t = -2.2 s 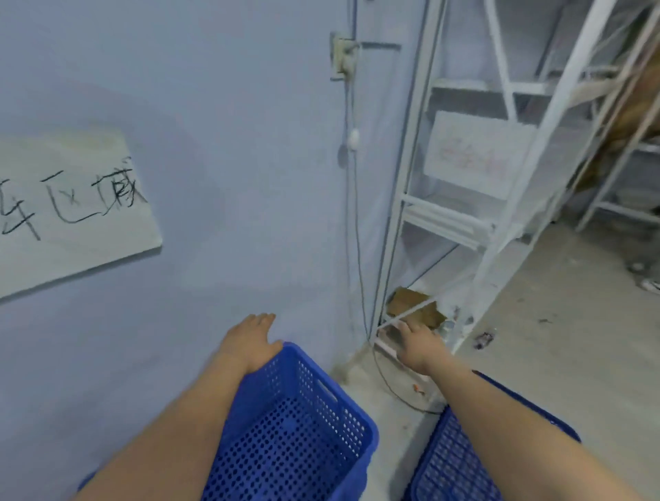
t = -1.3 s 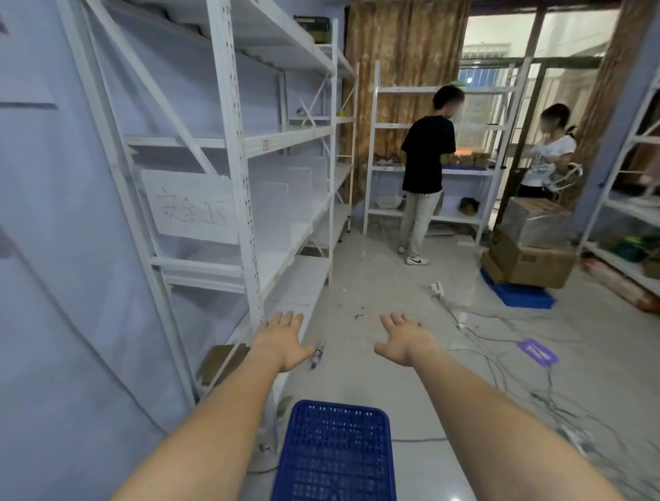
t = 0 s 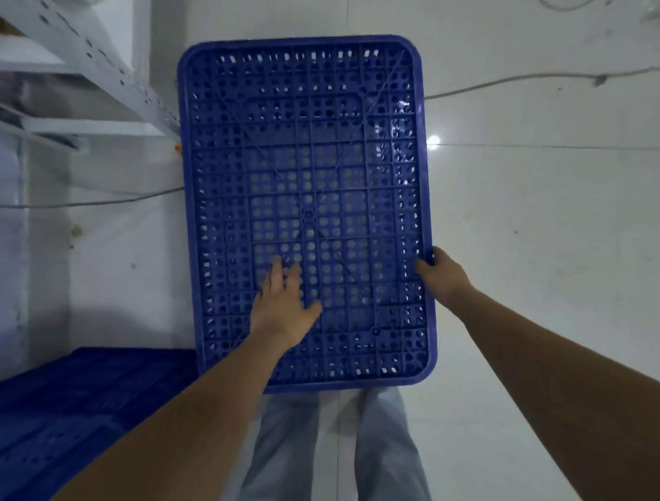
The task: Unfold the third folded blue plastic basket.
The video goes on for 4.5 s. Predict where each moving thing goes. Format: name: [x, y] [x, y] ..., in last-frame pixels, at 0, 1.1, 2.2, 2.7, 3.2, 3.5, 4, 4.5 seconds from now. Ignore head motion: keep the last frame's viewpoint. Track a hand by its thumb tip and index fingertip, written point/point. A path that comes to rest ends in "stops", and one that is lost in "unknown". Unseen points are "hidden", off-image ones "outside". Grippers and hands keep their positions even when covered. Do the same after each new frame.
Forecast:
blue plastic basket: [308, 215] [435, 223] [417, 232] [391, 232] [381, 225] [357, 232] [347, 239] [363, 234]
left hand: [320, 296]/[293, 257] [367, 252]/[343, 253] [388, 256]/[349, 205] [349, 239]/[298, 210] [341, 183]/[322, 197] [279, 249]/[270, 222] [254, 257]/[245, 246] [266, 255]/[263, 259]
right hand: [417, 259]/[427, 251] [392, 265]/[417, 273] [530, 219]/[528, 234] [484, 238]/[508, 270] [352, 256]/[376, 278] [264, 290]/[266, 280] [468, 276]/[488, 251] [468, 281]/[510, 256]

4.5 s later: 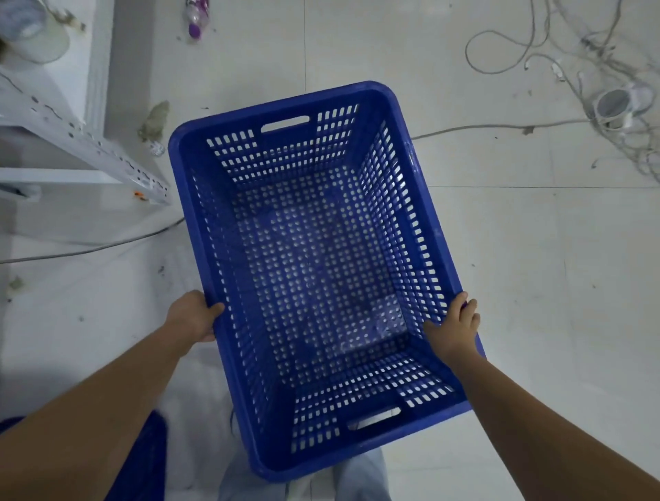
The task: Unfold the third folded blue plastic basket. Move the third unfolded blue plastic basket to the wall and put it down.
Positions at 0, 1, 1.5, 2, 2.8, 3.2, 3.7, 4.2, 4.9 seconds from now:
blue plastic basket: [322, 277] [302, 277] [318, 248] [320, 249] [344, 307] hidden hidden hidden hidden
left hand: [220, 303]/[217, 308] [293, 392]/[297, 392] [232, 285]/[235, 297] [184, 253]/[166, 252] outside unknown
right hand: [426, 320]/[463, 293] [361, 212]/[376, 193] [365, 257]/[380, 241] [466, 256]/[488, 254] [645, 251]/outside unknown

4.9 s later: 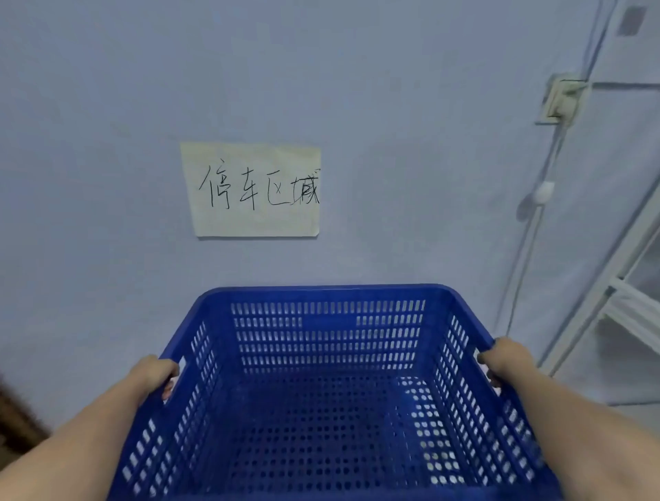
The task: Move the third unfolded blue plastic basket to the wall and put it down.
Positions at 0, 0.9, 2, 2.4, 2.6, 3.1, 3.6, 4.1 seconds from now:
blue plastic basket: [330, 413] [296, 399] [297, 410] stops
left hand: [165, 381]/[168, 385] [158, 380]/[157, 376] [163, 373]/[160, 370] [164, 375]/[162, 372] [165, 374]/[162, 371] [163, 372]/[160, 375] [165, 366]/[163, 372] [163, 371]/[153, 374]
right hand: [484, 360]/[488, 364] [423, 365]/[432, 362] [432, 371]/[438, 369] [430, 369]/[434, 369] [428, 365]/[432, 364] [427, 368]/[430, 366] [427, 362]/[429, 360] [423, 364]/[436, 360]

